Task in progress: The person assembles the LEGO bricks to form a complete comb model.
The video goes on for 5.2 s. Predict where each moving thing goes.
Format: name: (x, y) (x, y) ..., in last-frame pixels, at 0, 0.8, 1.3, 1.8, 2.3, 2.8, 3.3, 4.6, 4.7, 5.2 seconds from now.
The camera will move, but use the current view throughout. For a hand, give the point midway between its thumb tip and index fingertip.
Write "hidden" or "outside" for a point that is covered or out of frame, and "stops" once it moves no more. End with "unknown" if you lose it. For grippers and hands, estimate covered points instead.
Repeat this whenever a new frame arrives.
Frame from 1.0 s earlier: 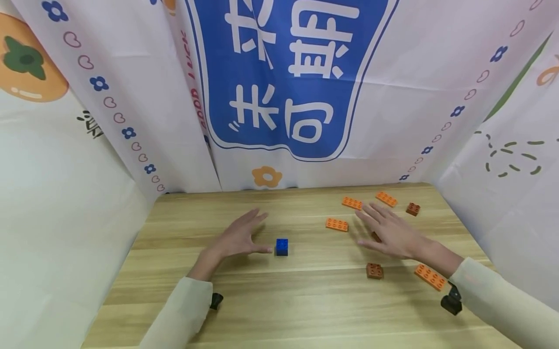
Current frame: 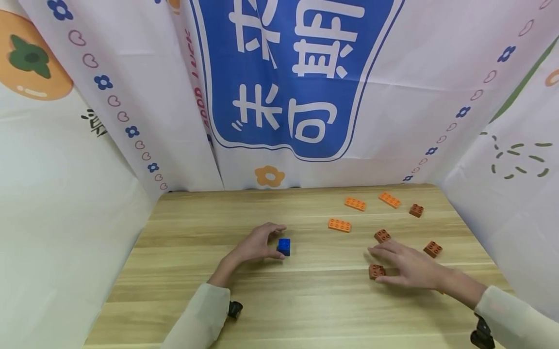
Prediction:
brown square brick: (376, 271) (376, 271) (373, 270) (361, 260) (345, 254) (326, 248) (312, 247) (286, 240) stops
right hand: (364, 263) (367, 272) (363, 272) (353, 261) (337, 254) (320, 249) (306, 247) (279, 241) stops

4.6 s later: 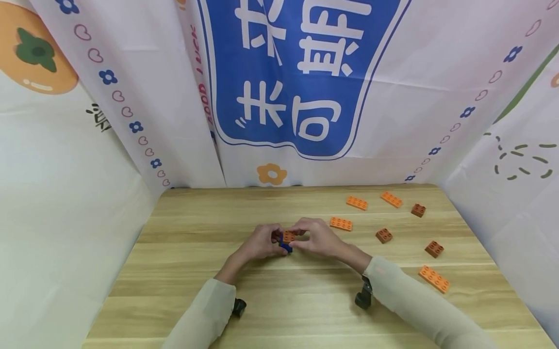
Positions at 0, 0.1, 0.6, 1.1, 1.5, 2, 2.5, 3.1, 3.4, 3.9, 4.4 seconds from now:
right hand: (281, 238) (280, 238) (278, 237) (279, 238) (277, 238) (277, 238) (285, 235) (304, 230) (314, 228) (326, 224) (330, 223)

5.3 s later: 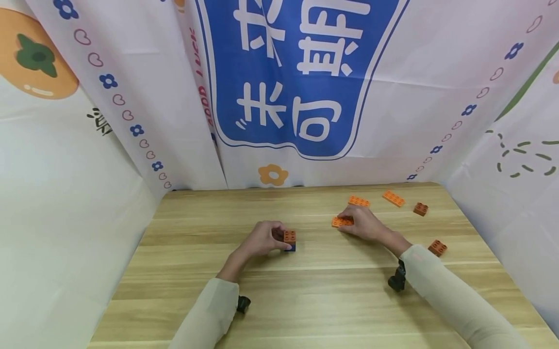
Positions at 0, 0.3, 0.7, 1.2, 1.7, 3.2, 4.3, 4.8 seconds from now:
orange flat rectangular brick: (343, 222) (342, 223) (338, 223) (328, 224) (317, 227) (296, 233) stops
right hand: (330, 223) (329, 223) (324, 224) (314, 225) (304, 228) (282, 236) (283, 235) (298, 234)

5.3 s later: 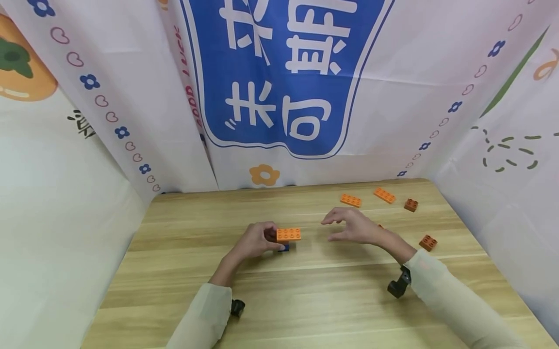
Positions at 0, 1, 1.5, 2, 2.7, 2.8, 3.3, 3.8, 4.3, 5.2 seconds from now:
brown square brick: (379, 231) (379, 231) (378, 231) (377, 232) (369, 232) (366, 231) (357, 230) (343, 229) (328, 230) (305, 230)
right hand: (317, 232) (359, 231) (367, 233) (368, 232) (359, 232) (357, 233) (347, 232) (332, 230) (318, 232) (296, 231)

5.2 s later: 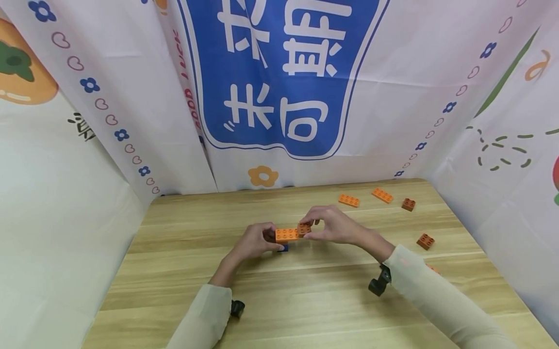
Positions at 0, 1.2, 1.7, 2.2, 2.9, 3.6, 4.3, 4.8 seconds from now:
brown square brick: (304, 230) (282, 231) stops
right hand: (294, 231) (273, 233) (272, 232) (272, 232) (272, 232) (272, 232) (292, 219) (311, 213)

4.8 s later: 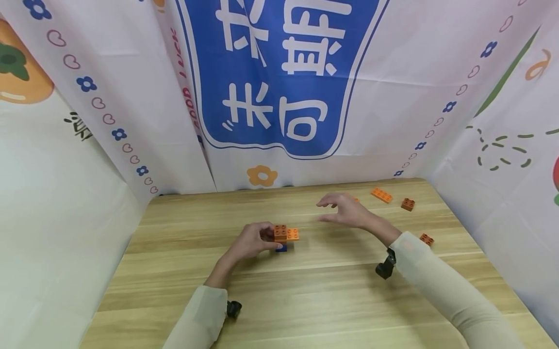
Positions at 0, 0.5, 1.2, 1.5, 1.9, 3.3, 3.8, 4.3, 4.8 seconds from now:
orange flat rectangular brick: (348, 201) (348, 201) (348, 199) (349, 199) (348, 199) (348, 204) (346, 205) (340, 205) (333, 208)
right hand: (310, 213) (327, 206) (336, 200) (338, 200) (338, 200) (337, 205) (335, 205) (329, 207) (322, 210)

